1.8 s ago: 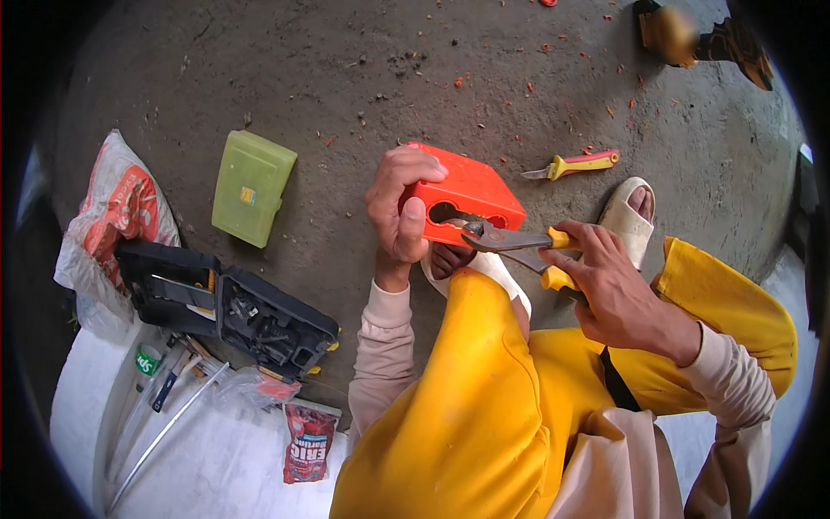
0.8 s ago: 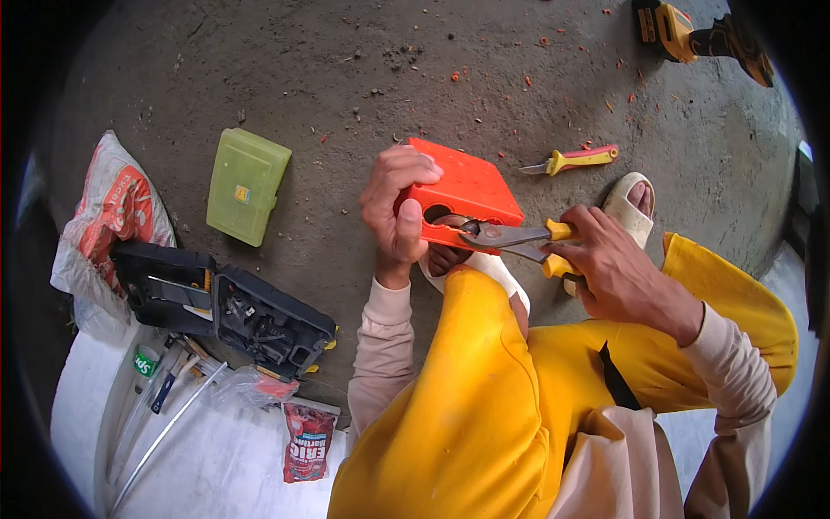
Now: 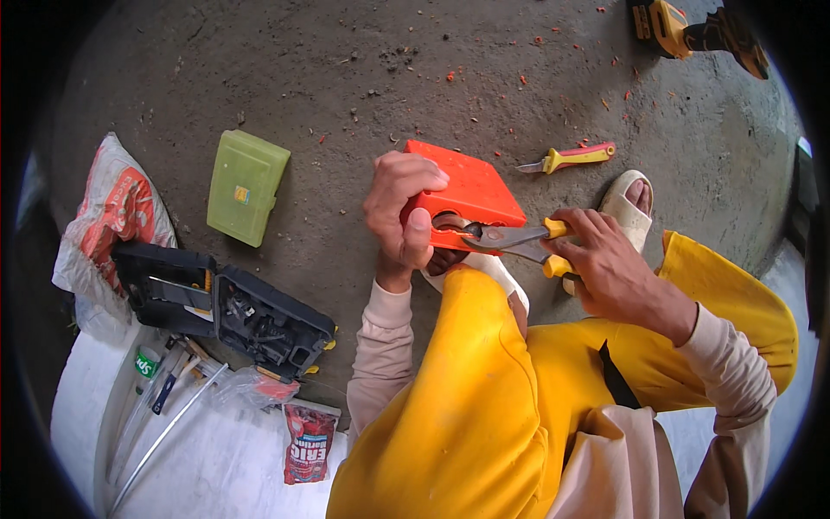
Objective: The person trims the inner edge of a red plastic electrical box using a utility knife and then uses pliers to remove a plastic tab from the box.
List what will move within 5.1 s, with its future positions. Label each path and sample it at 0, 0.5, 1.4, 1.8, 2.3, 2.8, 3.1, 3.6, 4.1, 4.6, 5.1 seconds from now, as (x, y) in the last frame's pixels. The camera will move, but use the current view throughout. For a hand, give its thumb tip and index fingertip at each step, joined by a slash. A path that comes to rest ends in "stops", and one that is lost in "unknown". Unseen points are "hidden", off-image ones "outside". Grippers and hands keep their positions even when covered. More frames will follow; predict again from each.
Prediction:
yellow-handled cutting pliers: (529, 241) (529, 241) (525, 243) (525, 242) (524, 243) (527, 243) (525, 243) (522, 246) (523, 247) (544, 244) (570, 209)
right hand: (580, 275)/(547, 243) (572, 277)/(550, 251) (564, 277)/(541, 246) (557, 277)/(539, 247) (552, 280)/(538, 247) (563, 281)/(561, 268) (570, 277)/(546, 251) (568, 281)/(538, 249) (566, 281)/(542, 255) (568, 286)/(550, 260) (580, 263)/(551, 247)

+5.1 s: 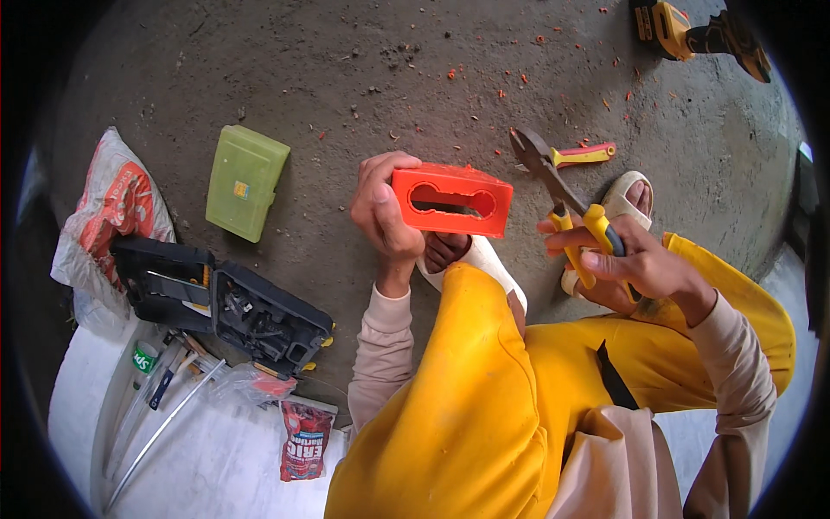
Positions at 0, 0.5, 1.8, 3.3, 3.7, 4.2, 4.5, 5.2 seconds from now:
yellow-handled cutting pliers: (571, 208) (570, 214) (551, 234) (555, 186) (499, 154) (496, 154) stops
left hand: (382, 188)/(410, 160) (381, 186)/(409, 160) (409, 206)/(421, 168) (402, 201)/(416, 163) (413, 205)/(404, 194) (452, 217)/(446, 209) (443, 208)/(439, 201) (450, 220)/(446, 213)
right hand: (580, 262)/(551, 245) (576, 268)/(557, 251) (602, 267)/(580, 235) (541, 256)/(536, 214) (484, 238)/(490, 178) (484, 238)/(491, 180) (484, 239)/(490, 180) (485, 241)/(491, 188)

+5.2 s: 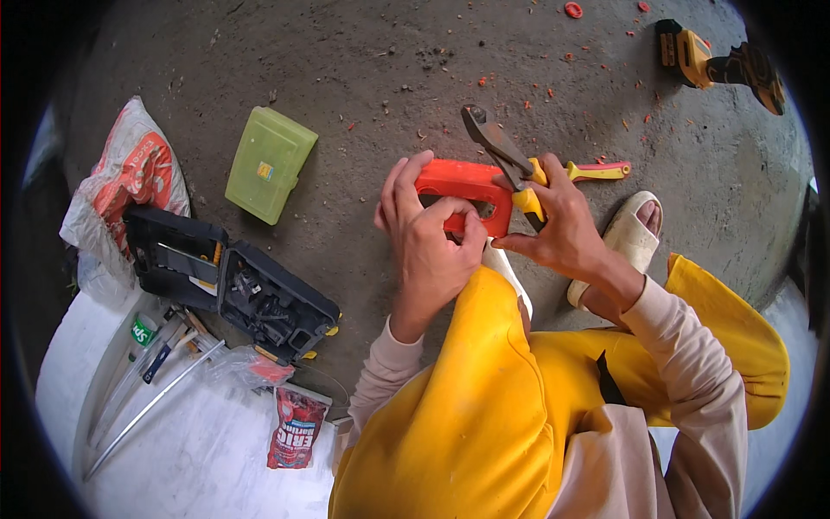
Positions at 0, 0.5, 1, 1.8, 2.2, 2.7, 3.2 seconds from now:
red plastic electrical box: (458, 197) (461, 196) (458, 197) (477, 195) (460, 197) (466, 192) (471, 190)
yellow-handled cutting pliers: (515, 166) (517, 163) (511, 165) (509, 165) (515, 164) (572, 212) (562, 237)
left hand: (469, 221)/(465, 214) (463, 223)/(465, 209) (465, 226)/(466, 215) (469, 220)/(466, 208) (470, 221)/(447, 175) (432, 188)/(446, 157) (461, 207)/(460, 169)
right hand: (500, 245)/(510, 194) (500, 243)/(512, 193) (499, 244)/(508, 195) (498, 244)/(506, 191) (499, 245)/(509, 190) (609, 263)/(585, 230) (610, 286)/(584, 242)

